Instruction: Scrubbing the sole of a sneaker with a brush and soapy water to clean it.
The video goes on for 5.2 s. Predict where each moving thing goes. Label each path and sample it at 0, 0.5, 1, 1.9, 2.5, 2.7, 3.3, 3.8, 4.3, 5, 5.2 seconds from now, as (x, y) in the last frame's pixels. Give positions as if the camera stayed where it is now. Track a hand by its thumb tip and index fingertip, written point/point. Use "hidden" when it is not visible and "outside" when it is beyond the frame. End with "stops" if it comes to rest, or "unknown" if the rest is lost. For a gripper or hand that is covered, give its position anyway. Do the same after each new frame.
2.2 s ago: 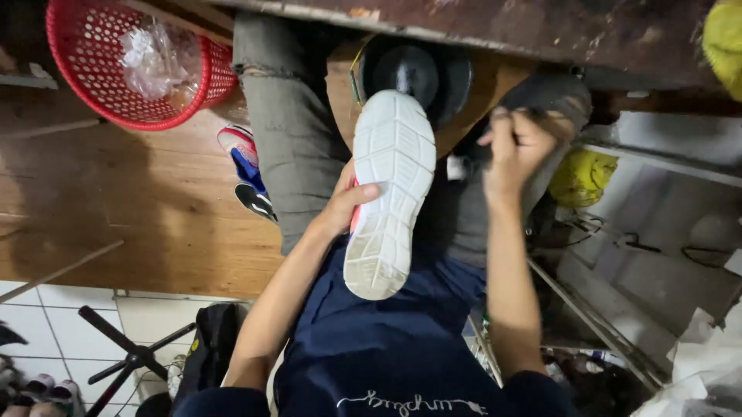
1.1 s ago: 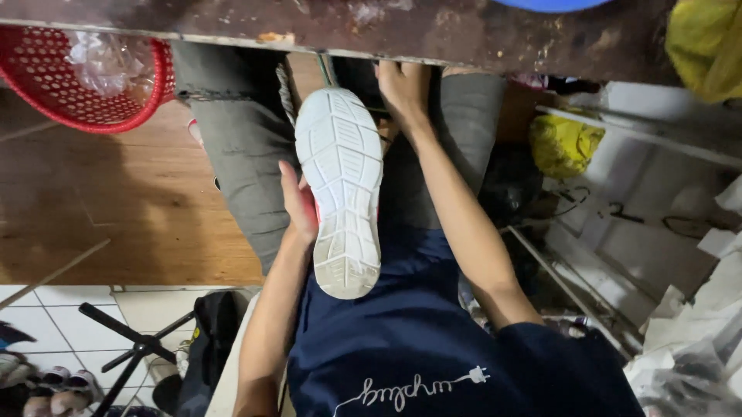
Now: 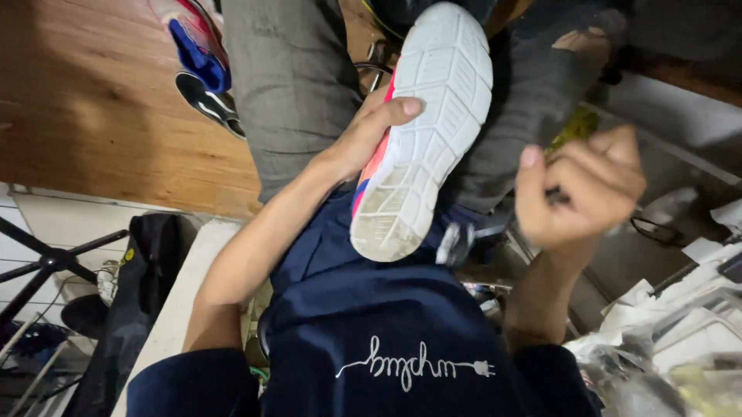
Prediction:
pink and blue sneaker with white sole: (424, 137) (419, 163) (419, 175) (417, 164) (419, 158) (418, 150) (417, 139) (418, 146) (420, 133) (420, 141) (422, 159)
black scrubbing brush: (501, 227) (426, 244) (420, 253) (455, 243) (464, 217) (477, 169) (472, 167) (441, 214) (423, 238) (465, 196) (443, 245)
left hand: (417, 109)/(437, 94) (433, 136)/(417, 139) (436, 147)/(430, 152) (421, 135)/(428, 134) (418, 134)/(428, 120) (418, 132)/(427, 115) (422, 125)/(418, 108) (413, 125)/(420, 98) (418, 120)/(418, 96) (413, 128)/(424, 93) (424, 137)/(433, 121)
right hand: (540, 144)/(542, 200) (471, 192)/(486, 215) (461, 186)/(457, 193) (525, 184)/(527, 232) (540, 137)/(539, 194) (536, 117)/(543, 171) (525, 118)/(516, 161) (507, 146)/(504, 196) (502, 156)/(537, 158) (536, 152)/(529, 195) (508, 171)/(510, 217)

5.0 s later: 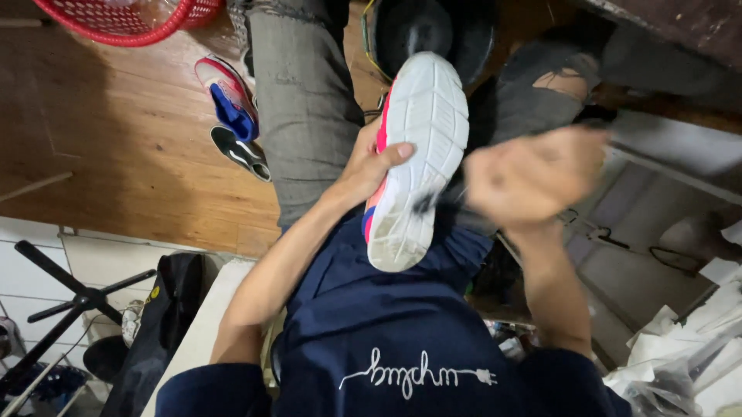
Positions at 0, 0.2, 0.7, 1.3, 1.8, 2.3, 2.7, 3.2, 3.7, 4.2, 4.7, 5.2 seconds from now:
pink and blue sneaker with white sole: (417, 160) (420, 176) (420, 177) (426, 185) (426, 183) (428, 184) (424, 181) (418, 173) (416, 174) (415, 176) (418, 172) (422, 177)
black scrubbing brush: (452, 196) (433, 237) (454, 212) (461, 218) (491, 182) (446, 245) (461, 227) (477, 211) (453, 237) (442, 257) (476, 206) (463, 214)
left hand: (409, 147)/(419, 120) (419, 155)/(428, 143) (417, 155)/(426, 143) (424, 171)/(439, 145) (423, 167)/(438, 144) (433, 169)/(442, 152) (428, 163)/(436, 149) (413, 161)/(428, 141) (403, 155)/(421, 141) (403, 159)/(422, 143) (409, 153)/(425, 126) (421, 151)/(425, 145)
right hand: (509, 154)/(506, 191) (484, 168)/(490, 209) (521, 155)/(521, 198) (534, 152)/(540, 199) (548, 141)/(549, 177) (542, 161)/(532, 202) (512, 178)/(509, 214) (521, 176)/(526, 213) (485, 175)/(493, 211) (492, 185)/(501, 221) (534, 158)/(530, 192) (524, 177)/(516, 218)

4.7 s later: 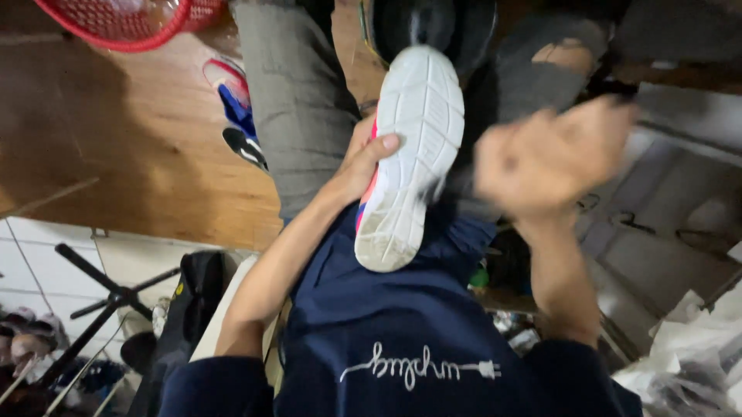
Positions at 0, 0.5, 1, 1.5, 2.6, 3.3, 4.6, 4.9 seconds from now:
pink and blue sneaker with white sole: (408, 158) (406, 160) (413, 159) (406, 157) (380, 113) (401, 163) (461, 185) (469, 182)
black scrubbing brush: (459, 185) (447, 195) (424, 248) (529, 136) (489, 153) (560, 98) (637, 124) (633, 137)
left hand: (396, 137)/(415, 111) (403, 133)/(408, 128) (410, 134)/(419, 128) (386, 131)/(407, 113) (331, 88)/(368, 69) (329, 214)/(322, 151) (376, 190)/(301, 92) (388, 151)/(333, 42)
right hand: (516, 133)/(514, 169) (508, 153)/(501, 197) (453, 177)/(465, 214) (608, 91)/(593, 134) (452, 121)/(432, 141) (518, 96)/(490, 123) (587, 127)/(576, 168) (594, 135)/(581, 175)

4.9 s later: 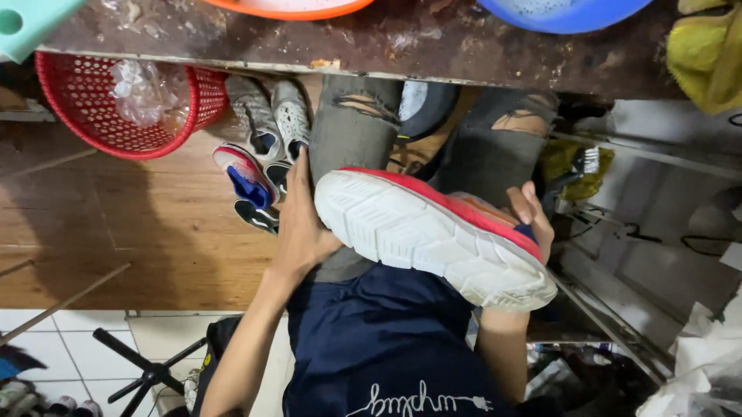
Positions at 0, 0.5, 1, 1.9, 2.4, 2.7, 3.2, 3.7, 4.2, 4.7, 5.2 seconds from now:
pink and blue sneaker with white sole: (434, 237) (453, 285) (441, 270) (408, 223) (388, 209) (368, 210) (365, 205) (369, 198) (366, 193) (377, 247) (384, 251)
black scrubbing brush: (559, 183) (600, 202) (682, 212) outside outside outside outside outside outside (440, 228) (445, 201)
left hand: (361, 221)/(301, 145) (415, 217)/(454, 215) (417, 241)/(460, 226) (383, 164)/(448, 199) (359, 159)/(399, 129) (341, 161)/(391, 156) (334, 157)/(392, 175) (345, 151)/(403, 168) (343, 149)/(404, 162) (356, 207)/(411, 217) (369, 213)/(409, 226)
right hand: (529, 184)/(525, 220) (533, 209)/(513, 248) (622, 173)/(561, 191) outside outside outside outside outside outside (502, 172)/(504, 228) (466, 154)/(471, 192)

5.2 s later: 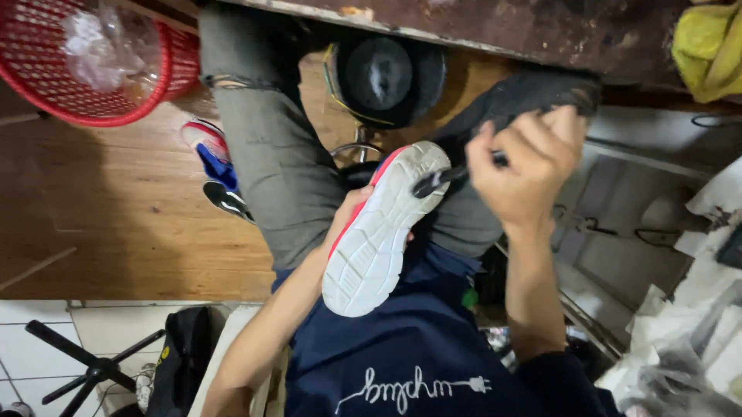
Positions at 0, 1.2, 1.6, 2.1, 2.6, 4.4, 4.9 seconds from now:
pink and blue sneaker with white sole: (383, 228) (393, 233) (386, 232) (381, 226) (381, 213) (385, 237) (371, 233)
black scrubbing brush: (459, 173) (457, 198) (430, 214) (411, 227) (443, 201) (424, 210) (384, 238)
left hand: (369, 188)/(407, 204) (376, 200)/(414, 209) (371, 195)/(403, 200) (363, 199)/(395, 204) (359, 193)/(399, 191) (385, 198)/(417, 203) (381, 188)/(407, 181)
right hand: (485, 125)/(486, 165) (528, 154)/(525, 187) (472, 176)/(468, 209) (480, 172)/(471, 210) (504, 167)/(491, 205) (449, 160)/(455, 195) (387, 183)/(415, 211)

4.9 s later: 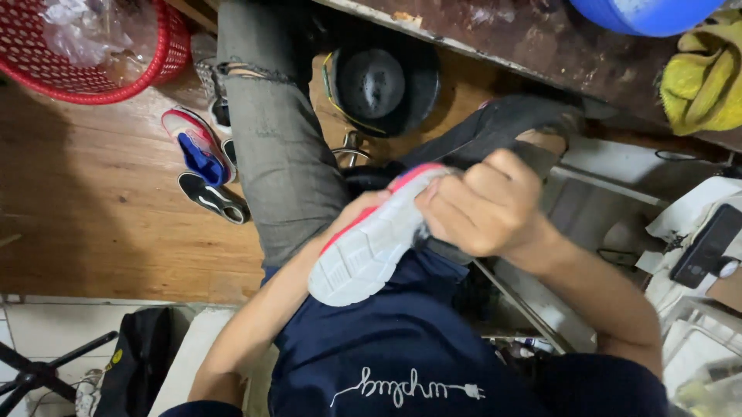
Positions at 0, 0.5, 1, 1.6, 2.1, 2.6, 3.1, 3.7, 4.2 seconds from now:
pink and blue sneaker with white sole: (380, 234) (369, 202) (312, 199) (270, 192) (308, 192) (338, 198) (317, 194) (293, 187) (318, 188)
black scrubbing brush: (422, 234) (483, 176) (419, 130) (423, 131) (453, 144) (459, 156) (449, 140) (420, 136) (391, 143)
left hand: (396, 190)/(417, 185) (393, 178)/(404, 195) (368, 216)/(379, 225) (327, 190)/(346, 191) (331, 168)/(350, 163) (340, 160)/(364, 151) (325, 174)/(358, 163) (316, 158)/(357, 142) (276, 179)/(341, 169)
right hand: (433, 180)/(452, 210) (506, 137)/(487, 165) (428, 131)/(406, 144) (405, 128)/(397, 134) (435, 130)/(411, 145) (442, 131)/(419, 144) (438, 122)/(418, 152) (411, 118)/(398, 150) (381, 133)/(381, 157)

